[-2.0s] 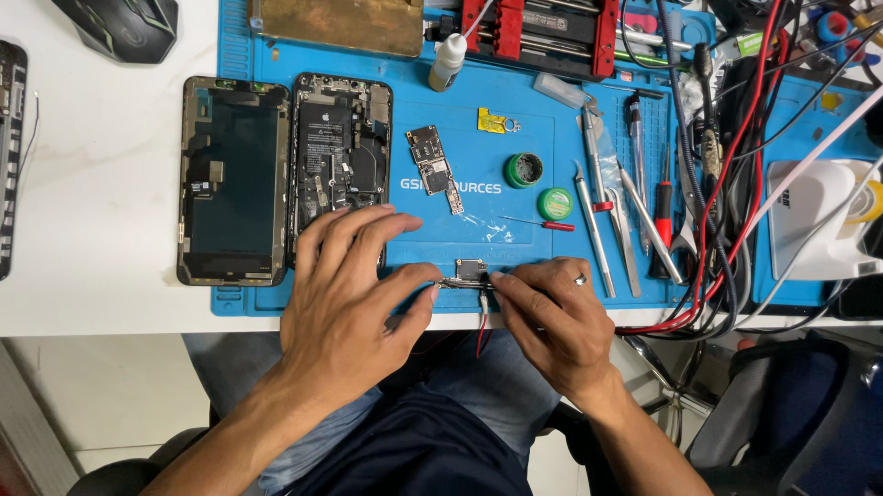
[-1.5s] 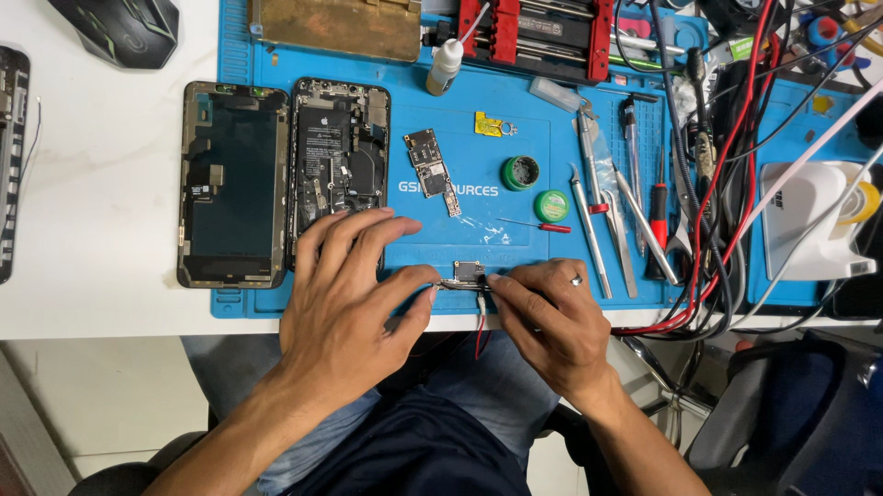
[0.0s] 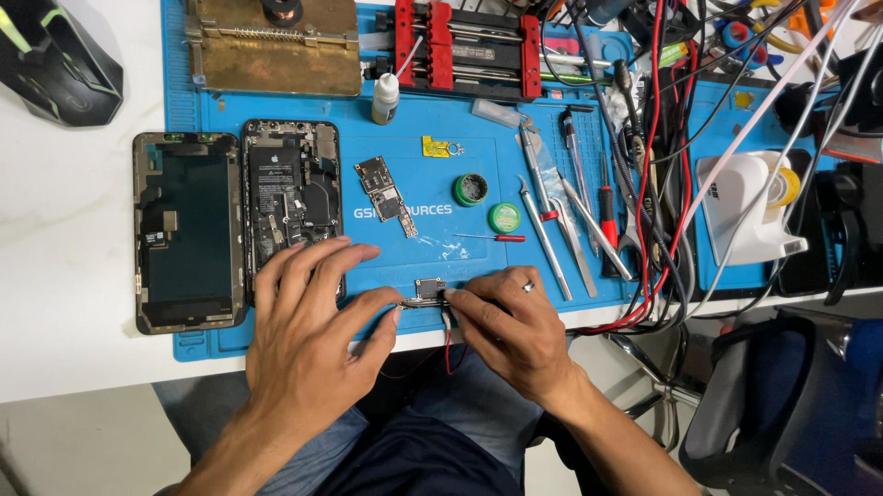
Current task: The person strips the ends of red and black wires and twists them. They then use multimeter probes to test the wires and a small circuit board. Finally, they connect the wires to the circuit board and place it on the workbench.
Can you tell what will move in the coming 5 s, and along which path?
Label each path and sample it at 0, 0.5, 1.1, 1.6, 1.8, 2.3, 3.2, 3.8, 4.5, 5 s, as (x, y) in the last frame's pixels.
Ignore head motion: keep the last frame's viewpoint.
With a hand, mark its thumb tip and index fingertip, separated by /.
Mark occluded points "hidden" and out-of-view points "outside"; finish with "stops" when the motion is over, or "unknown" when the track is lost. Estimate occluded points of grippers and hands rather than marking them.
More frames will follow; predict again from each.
black curved tweezers: (446, 302) (445, 303) (526, 264) stops
right hand: (455, 309)/(451, 291) (455, 310)/(450, 293) (526, 268)/(533, 241) (441, 379)/(441, 291) (437, 380)/(438, 294) (436, 381)/(432, 299) (471, 349)/(472, 274) (458, 342)/(470, 284) (456, 342)/(466, 284) (463, 341)/(478, 297)

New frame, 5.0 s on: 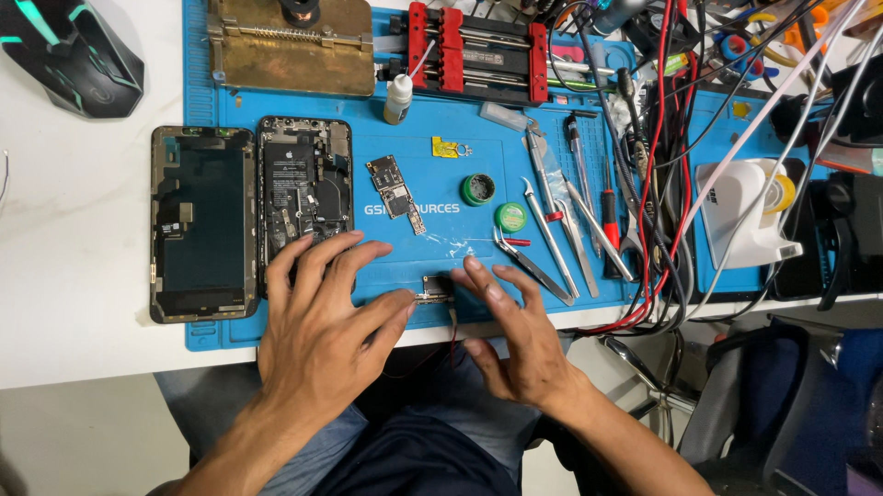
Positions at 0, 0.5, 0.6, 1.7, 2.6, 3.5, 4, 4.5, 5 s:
black curved tweezers: (533, 269) (533, 269) (533, 269) (532, 270) (518, 284) (470, 290) (460, 297) stops
left hand: (409, 302)/(408, 307) (412, 303)/(408, 306) (410, 302)/(409, 305) (408, 304)/(406, 303) (476, 342)/(454, 303) (467, 336)/(453, 304) stops
right hand: (469, 337)/(486, 293) (456, 345)/(487, 285) (456, 346)/(487, 284) (531, 269)/(542, 254) (518, 289)/(527, 281) (489, 296)/(476, 274) (478, 305)/(467, 287) stops

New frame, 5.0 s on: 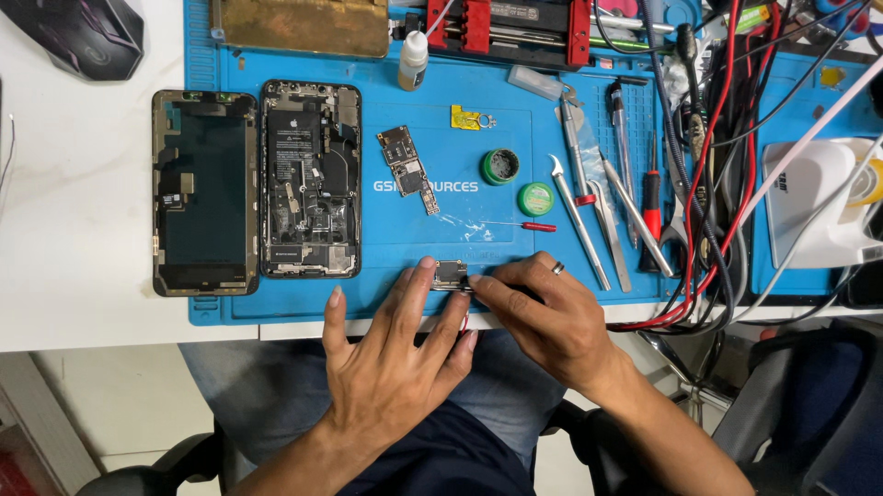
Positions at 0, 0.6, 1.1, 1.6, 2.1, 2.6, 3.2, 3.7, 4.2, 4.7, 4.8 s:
left hand: (473, 328)/(464, 293) (471, 325)/(465, 297) (467, 324)/(461, 296) (463, 327)/(460, 297) (449, 326)/(448, 292) stops

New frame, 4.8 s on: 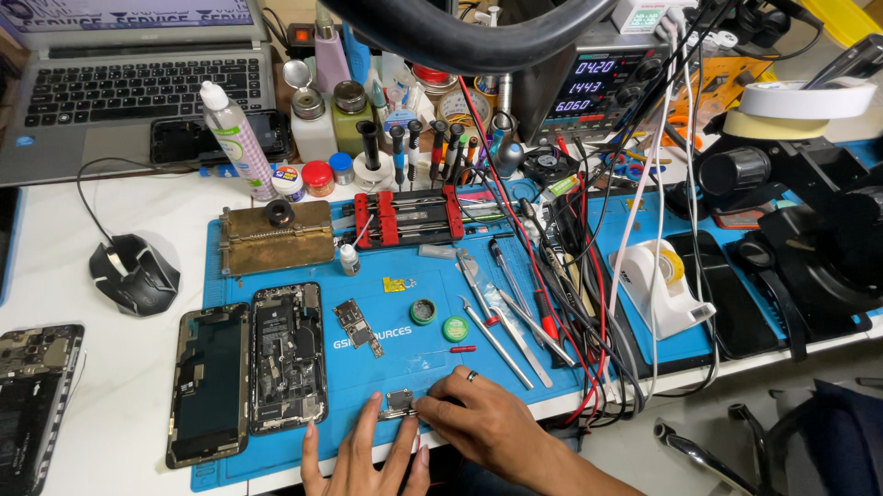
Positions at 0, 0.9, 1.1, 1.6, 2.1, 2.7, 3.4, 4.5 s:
black curved tweezers: (413, 409) (476, 360) (488, 366) stops
right hand: (427, 418)/(412, 403) (482, 368)/(480, 349) (472, 402)/(446, 378) (429, 437)/(412, 391) (426, 439)/(410, 390) (424, 441)/(410, 391) (424, 436)/(410, 385) (435, 424)/(417, 384)

